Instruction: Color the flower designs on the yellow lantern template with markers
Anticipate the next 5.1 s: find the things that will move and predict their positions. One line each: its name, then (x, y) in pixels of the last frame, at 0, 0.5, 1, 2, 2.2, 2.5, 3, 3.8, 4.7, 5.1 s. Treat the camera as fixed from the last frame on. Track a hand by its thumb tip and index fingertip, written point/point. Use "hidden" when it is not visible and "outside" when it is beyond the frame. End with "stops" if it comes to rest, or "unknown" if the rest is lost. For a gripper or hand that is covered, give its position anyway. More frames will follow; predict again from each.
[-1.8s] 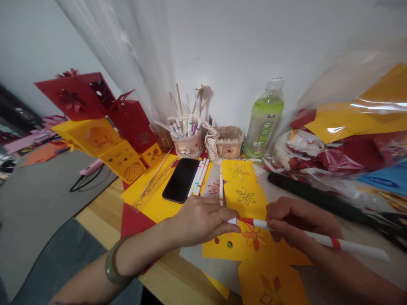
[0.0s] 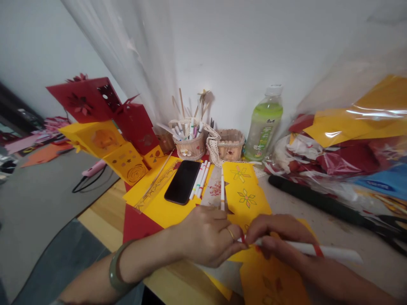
white marker with red tip: (302, 248) (250, 183) (211, 179) (208, 177) stops
white marker with green tip: hidden hidden hidden (191, 118) (189, 108) (195, 159) (259, 204) outside (297, 231) (296, 230)
red marker's white cap: (240, 241) (217, 181) hidden hidden hidden hidden hidden hidden hidden hidden
left hand: (250, 245)/(234, 240) (195, 167)/(194, 172) (191, 173)/(194, 174) (186, 163)/(186, 169) (181, 156)/(183, 156) (187, 163)/(199, 160) (219, 202)/(215, 194) (201, 200)/(199, 208) (237, 216)/(242, 221) (237, 217)/(242, 221)
right hand: (258, 236)/(254, 250) (266, 188)/(260, 187) (217, 201)/(206, 193) (187, 116)/(191, 113) (184, 95)/(188, 92) (185, 143)/(188, 145) (235, 234)/(216, 176) outside/(363, 209) (257, 223)/(273, 234) (257, 221)/(274, 231)

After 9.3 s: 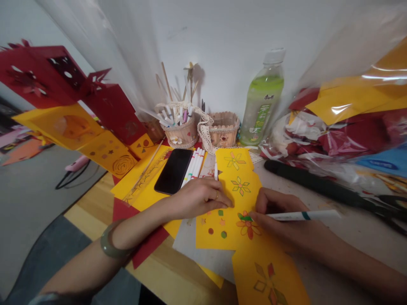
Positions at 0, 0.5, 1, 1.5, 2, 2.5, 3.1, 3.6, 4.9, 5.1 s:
white marker with green tip: (291, 216) (292, 216) (294, 217) (294, 216) (311, 193) (304, 166) (280, 177) (276, 189) stops
left hand: (228, 206)/(233, 208) (228, 206)/(235, 208) (228, 206)/(234, 208) (228, 205)/(234, 208) (228, 206)/(234, 207) (228, 205)/(235, 208) (218, 193)/(227, 188) stops
right hand: (250, 211)/(267, 220) (250, 213)/(270, 222) (250, 212)/(271, 220) (251, 210)/(271, 218) (267, 181)/(287, 199) (262, 162)/(275, 170) (248, 174)/(262, 179) (247, 183)/(261, 189) stops

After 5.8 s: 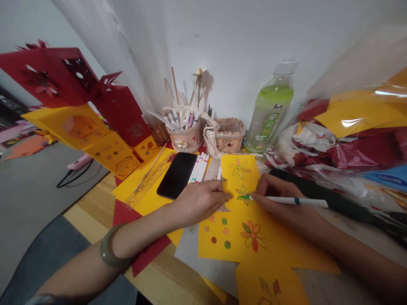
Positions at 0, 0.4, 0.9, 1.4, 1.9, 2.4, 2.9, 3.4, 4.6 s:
white marker with green tip: (283, 200) (283, 200) (284, 201) (284, 202) (285, 200) (283, 200) (284, 200) (286, 200) (295, 177)
right hand: (252, 194)/(266, 201) (252, 194)/(267, 202) (252, 194)/(268, 202) (252, 194)/(268, 202) (253, 193)/(269, 201) (253, 192)/(266, 201) (253, 193)/(268, 200) (254, 193)/(269, 201) (272, 168)/(272, 172)

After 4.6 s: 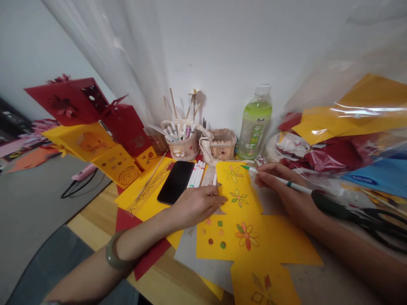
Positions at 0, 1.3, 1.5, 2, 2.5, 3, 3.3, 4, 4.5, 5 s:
yellow lantern template with flower designs: (249, 236) (250, 272) (248, 274) (250, 267) stops
white marker with green tip: (277, 180) (270, 184) (264, 185) (269, 192) stops
left hand: (219, 204)/(226, 200) (222, 223)/(233, 219) (221, 211)/(231, 200) (215, 204)/(222, 193) stops
right hand: (258, 172)/(259, 176) (252, 177)/(256, 179) (249, 179)/(254, 185) (249, 187)/(257, 191) (246, 191)/(256, 197) stops

